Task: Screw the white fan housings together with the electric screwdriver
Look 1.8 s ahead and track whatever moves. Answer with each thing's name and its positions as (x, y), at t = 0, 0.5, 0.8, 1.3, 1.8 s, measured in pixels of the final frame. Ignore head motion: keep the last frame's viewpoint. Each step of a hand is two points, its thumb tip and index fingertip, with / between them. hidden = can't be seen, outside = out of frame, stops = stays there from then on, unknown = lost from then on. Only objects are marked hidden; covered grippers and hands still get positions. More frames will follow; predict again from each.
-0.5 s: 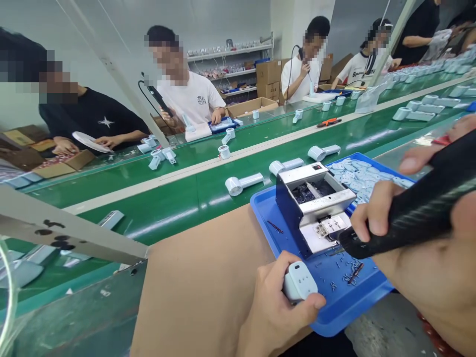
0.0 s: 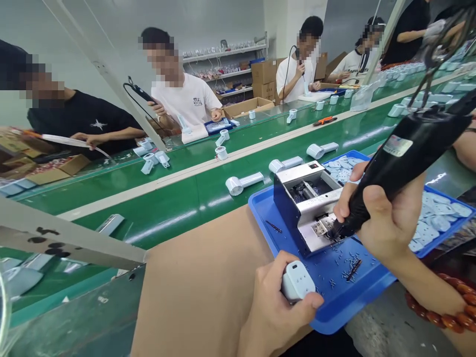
black electric screwdriver: (398, 164) (397, 164) (415, 175) (414, 169) (401, 169)
right hand: (355, 192)/(379, 171) (356, 192)/(377, 172) (369, 196)/(408, 154) (368, 195)/(408, 162) (363, 191)/(398, 165)

